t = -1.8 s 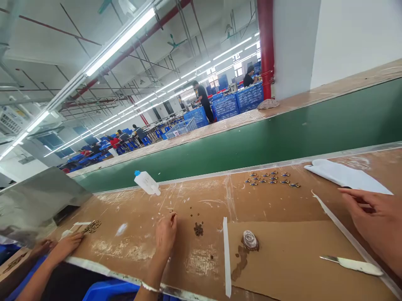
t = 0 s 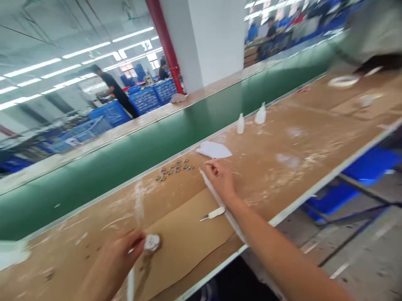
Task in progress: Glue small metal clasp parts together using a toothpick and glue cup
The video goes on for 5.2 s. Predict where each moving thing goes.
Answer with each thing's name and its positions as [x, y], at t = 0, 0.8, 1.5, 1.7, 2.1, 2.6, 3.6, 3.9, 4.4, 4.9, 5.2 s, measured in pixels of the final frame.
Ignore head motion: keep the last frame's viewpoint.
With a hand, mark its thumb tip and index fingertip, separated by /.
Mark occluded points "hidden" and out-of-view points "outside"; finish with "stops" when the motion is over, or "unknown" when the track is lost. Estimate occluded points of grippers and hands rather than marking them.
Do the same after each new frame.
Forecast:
small metal clasp: [143, 240] [133, 250] outside [126, 265] [150, 241] [154, 239] outside outside [116, 294] stops
left hand: [148, 240]/[147, 248] [128, 259]/[124, 259] outside [121, 272]/[123, 273] [145, 241]/[148, 244] [150, 238]/[152, 242] outside outside [114, 298]/outside stops
right hand: [211, 166]/[205, 166] [210, 167]/[205, 166] [210, 173]/[206, 171] [208, 173]/[204, 172] [209, 171]/[204, 171] [209, 171]/[204, 170] [210, 176]/[206, 171] stops

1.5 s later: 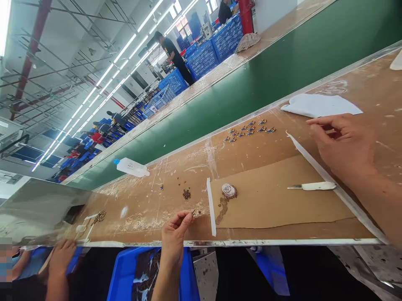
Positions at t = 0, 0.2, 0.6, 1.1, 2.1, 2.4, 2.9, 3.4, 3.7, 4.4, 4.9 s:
small metal clasp: [194, 214] [210, 195] [228, 184] [233, 183] [195, 220] [197, 216] [200, 210] [202, 209] [202, 209] [203, 209] [197, 215]
left hand: [191, 215]/[190, 213] [207, 198]/[207, 200] [221, 184]/[224, 187] [226, 182]/[227, 187] [190, 222]/[189, 222] [195, 219]/[194, 221] [198, 212]/[197, 215] [199, 211]/[198, 214] [199, 212]/[197, 215] [201, 211]/[200, 215] [195, 226]/[192, 224]

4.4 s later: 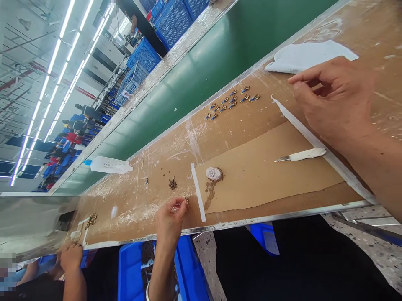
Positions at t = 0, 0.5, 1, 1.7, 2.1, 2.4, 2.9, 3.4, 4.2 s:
wooden toothpick: [289, 81] [295, 70] [222, 248] [240, 258] [238, 257] [235, 255] [241, 93] [238, 99] [239, 100]
small metal clasp: [187, 201] [177, 211] [215, 262] [238, 265] [236, 262] [231, 260] [169, 152] [194, 115] [197, 114]
left hand: [187, 201]/[187, 205] [179, 221]/[176, 219] [211, 267]/[210, 269] [230, 270]/[237, 284] [228, 267]/[236, 281] [224, 263]/[231, 276] [172, 156]/[173, 157] [192, 112]/[193, 118] [173, 131]/[174, 133]
right hand: [299, 89]/[288, 83] [305, 81]/[294, 74] [234, 255]/[225, 256] [252, 262]/[244, 267] [250, 259]/[242, 266] [255, 259]/[237, 257] [247, 88]/[241, 102] [240, 99]/[237, 109] [242, 101]/[239, 109]

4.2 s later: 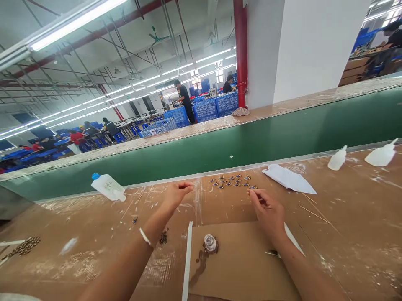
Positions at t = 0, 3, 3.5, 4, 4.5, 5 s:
wooden toothpick: [249, 189] [308, 187] [307, 186] [307, 182] [218, 243] [213, 244]
right hand: [252, 192]/[247, 194] [312, 191]/[313, 194] [304, 190]/[312, 188] [305, 178]/[309, 182] [223, 244]/[221, 247] [217, 242]/[219, 249]

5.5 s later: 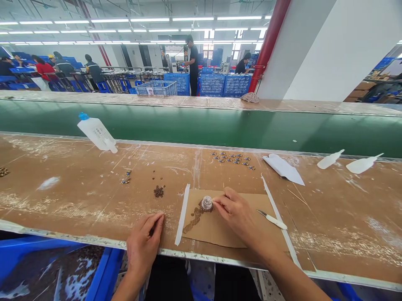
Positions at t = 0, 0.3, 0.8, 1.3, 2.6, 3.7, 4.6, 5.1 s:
right hand: [217, 200]/[215, 205] [218, 203]/[216, 209] [218, 202]/[217, 209] [217, 202]/[218, 209] [216, 202]/[217, 210] [216, 205]/[222, 217] [215, 207]/[218, 219] [211, 206]/[217, 220]

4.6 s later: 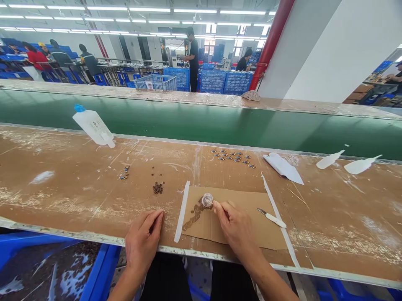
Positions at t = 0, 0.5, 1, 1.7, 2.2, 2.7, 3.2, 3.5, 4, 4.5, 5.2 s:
right hand: [216, 205]/[218, 217] [211, 204]/[217, 218] [213, 209]/[215, 221] [214, 207]/[215, 217] [215, 210]/[213, 218] [215, 208]/[214, 217] [213, 211]/[211, 218] [219, 211]/[216, 215] [215, 211]/[210, 214] [222, 217]/[214, 212] [225, 210]/[219, 207]

